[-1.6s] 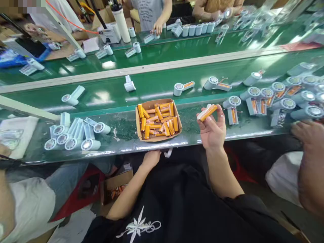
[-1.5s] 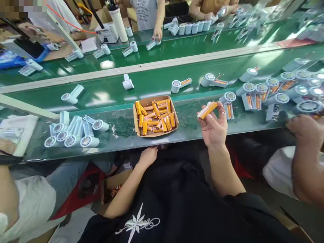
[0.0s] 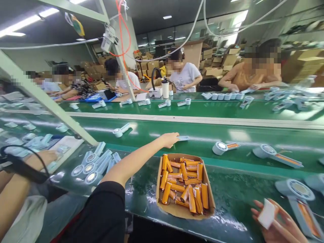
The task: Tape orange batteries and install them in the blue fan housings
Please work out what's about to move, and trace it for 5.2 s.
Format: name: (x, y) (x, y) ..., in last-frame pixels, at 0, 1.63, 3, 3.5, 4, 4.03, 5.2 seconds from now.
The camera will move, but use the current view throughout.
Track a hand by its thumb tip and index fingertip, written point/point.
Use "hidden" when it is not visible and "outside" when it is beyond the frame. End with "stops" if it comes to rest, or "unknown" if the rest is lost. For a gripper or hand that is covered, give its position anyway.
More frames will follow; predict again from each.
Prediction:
blue fan housing: (180, 138) hidden hidden hidden hidden hidden (189, 165)

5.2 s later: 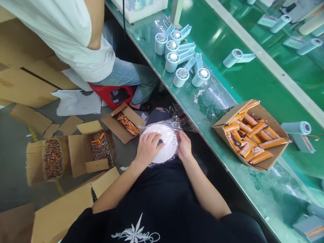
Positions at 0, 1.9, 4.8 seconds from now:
white foam tape roll: (159, 142) (123, 119) (206, 189)
left hand: (159, 140)/(161, 139) (95, 124)/(112, 113) unknown

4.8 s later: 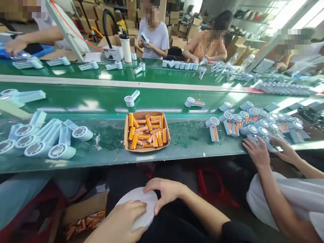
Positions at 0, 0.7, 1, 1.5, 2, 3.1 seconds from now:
white foam tape roll: (137, 208) (136, 210) (144, 200) (142, 206) (142, 206) (134, 202)
right hand: (146, 209)/(141, 193) (147, 182)/(147, 184) (150, 181)/(152, 178) (157, 183)/(157, 183) (156, 182)/(158, 182) (145, 128)/(142, 130)

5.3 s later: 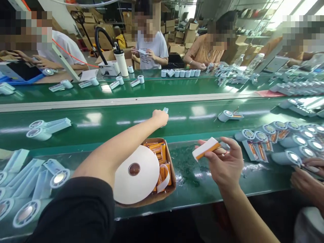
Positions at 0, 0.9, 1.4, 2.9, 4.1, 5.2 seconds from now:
white foam tape roll: (135, 173) (135, 173) (135, 173) (110, 198) (124, 198) (130, 177)
blue fan housing: hidden (168, 126) (171, 124) (198, 124) stops
blue fan housing: (60, 175) (60, 175) (60, 175) (60, 175) (60, 175) (118, 136)
orange battery: (207, 149) (174, 125) hidden (206, 126) stops
orange battery: hidden hidden hidden (151, 195) (165, 228) (223, 154)
right hand: (205, 151)/(219, 139) (173, 129)/(171, 124) (168, 131)/(169, 128) (155, 180)/(156, 167) (159, 197)/(161, 180) (218, 155)/(232, 145)

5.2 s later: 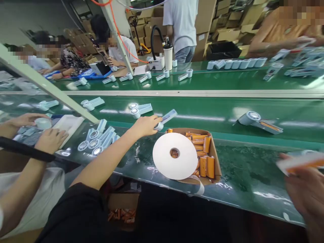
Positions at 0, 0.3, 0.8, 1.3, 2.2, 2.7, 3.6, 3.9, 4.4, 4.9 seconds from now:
white foam tape roll: (175, 155) (175, 155) (175, 155) (175, 155) (173, 152) (150, 153) (161, 161) (162, 162) (171, 165) (178, 158)
blue fan housing: (164, 120) (183, 117) (187, 120) (190, 121) (194, 116) (215, 122) stops
orange battery: (301, 162) (225, 118) (196, 113) (196, 117) (201, 118) (224, 126) stops
orange battery: hidden hidden hidden hidden hidden hidden (194, 160) (195, 162) (221, 163) (268, 167)
left hand: (155, 131)/(161, 122) (173, 120)/(179, 122) (182, 123)/(183, 121) (186, 120)/(187, 120) (163, 177)/(172, 157) (155, 174)/(149, 156) (155, 177)/(164, 165) (153, 177)/(166, 166) (176, 188)/(180, 173) (151, 154)/(148, 141)
right hand: (287, 163)/(318, 157) (223, 116)/(231, 111) (193, 115)/(193, 109) (194, 122)/(192, 118) (196, 118)/(195, 114) outside (197, 170)/(187, 147) (200, 171)/(187, 151) (217, 161)/(213, 151) (252, 168)/(288, 159)

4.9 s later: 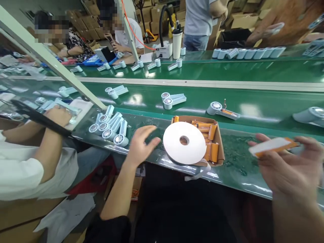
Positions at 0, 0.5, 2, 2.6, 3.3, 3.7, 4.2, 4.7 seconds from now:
white foam tape roll: (184, 142) (184, 142) (184, 142) (184, 142) (170, 148) (157, 141) (168, 140) (167, 151)
blue fan housing: (121, 136) (148, 110) (205, 110) (226, 110) stops
orange battery: (274, 146) (274, 149) hidden (234, 114) stops
orange battery: hidden hidden hidden hidden hidden hidden (196, 132) (214, 155)
left hand: (158, 136)/(155, 125) (148, 118)/(147, 113) (210, 107)/(211, 108) (201, 130)/(204, 124) (164, 153)/(165, 151) (163, 163)/(158, 145) (172, 161)/(168, 144) (170, 170)/(171, 156)
right hand: (257, 150)/(295, 140) (270, 148)/(283, 138) (205, 116)/(205, 115) (230, 110)/(228, 105) (185, 174)/(191, 176) (197, 221)/(208, 222) (193, 132)/(193, 122) (211, 164)/(203, 144)

